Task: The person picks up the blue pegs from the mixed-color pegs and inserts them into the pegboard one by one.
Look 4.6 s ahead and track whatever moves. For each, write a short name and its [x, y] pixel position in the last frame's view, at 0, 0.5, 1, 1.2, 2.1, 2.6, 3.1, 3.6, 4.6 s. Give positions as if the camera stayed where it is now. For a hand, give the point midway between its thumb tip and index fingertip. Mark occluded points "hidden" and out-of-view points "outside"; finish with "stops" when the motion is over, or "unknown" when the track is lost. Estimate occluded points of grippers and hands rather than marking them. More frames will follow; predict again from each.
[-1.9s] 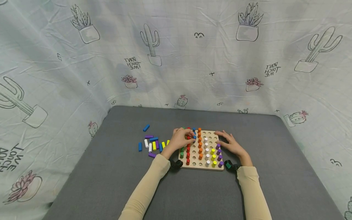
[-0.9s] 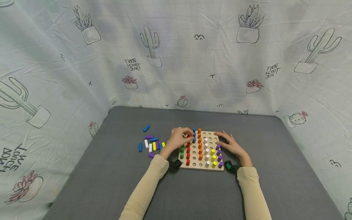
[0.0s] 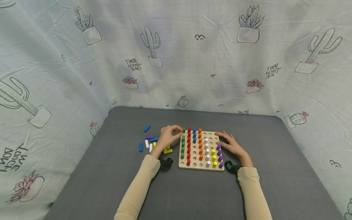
left hand: [181, 133] [174, 132] [165, 131] [163, 130] [152, 127] [147, 127] [147, 127] [146, 127] [152, 126]

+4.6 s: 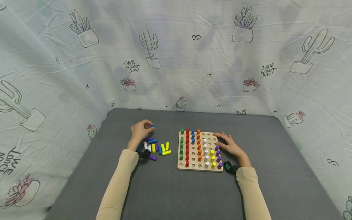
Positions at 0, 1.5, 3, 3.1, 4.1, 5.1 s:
blue peg: [151, 126] [164, 127] [183, 132] [184, 132] [192, 141] [193, 145]
left hand: [151, 127] [163, 128] [183, 133] [184, 134] [192, 143] [192, 146]

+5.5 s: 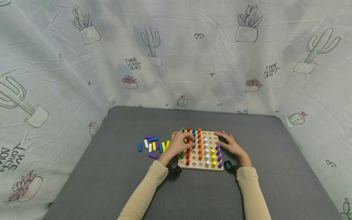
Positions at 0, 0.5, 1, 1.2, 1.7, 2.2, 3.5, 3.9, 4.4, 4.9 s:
blue peg: [153, 139] [153, 139] [153, 139] [153, 139] [153, 139] [153, 139] [157, 138] [157, 137] [159, 134] [163, 132]
left hand: [193, 143] [187, 138] [173, 135] [169, 135] [162, 137] [157, 138] [156, 139] [156, 138] [159, 136] [163, 135]

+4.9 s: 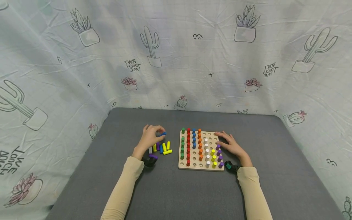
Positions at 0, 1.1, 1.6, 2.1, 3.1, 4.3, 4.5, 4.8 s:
blue peg: [163, 133] [173, 133] [178, 134] [183, 135] [192, 141] [194, 146] stops
left hand: [162, 135] [172, 136] [177, 137] [182, 137] [191, 142] [193, 149] stops

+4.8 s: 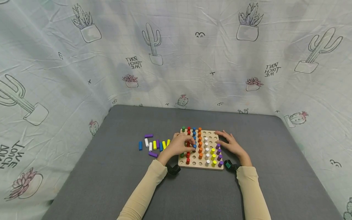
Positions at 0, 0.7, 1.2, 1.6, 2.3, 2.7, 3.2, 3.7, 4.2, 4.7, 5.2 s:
left hand: [193, 148] [193, 150] [192, 150] [192, 149] [189, 145] [183, 145] [174, 144] [166, 144] [161, 145] [160, 147] [161, 149]

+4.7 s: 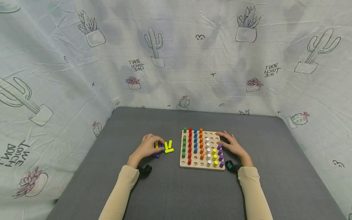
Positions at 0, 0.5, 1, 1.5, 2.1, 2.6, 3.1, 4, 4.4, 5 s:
blue peg: [163, 146] [164, 148] [163, 147] [165, 145] [168, 143] [171, 142] [173, 141] [178, 140] [181, 140] [185, 140]
left hand: [162, 148] [162, 150] [162, 148] [164, 147] [168, 144] [170, 144] [173, 142] [178, 141] [181, 141] [185, 142]

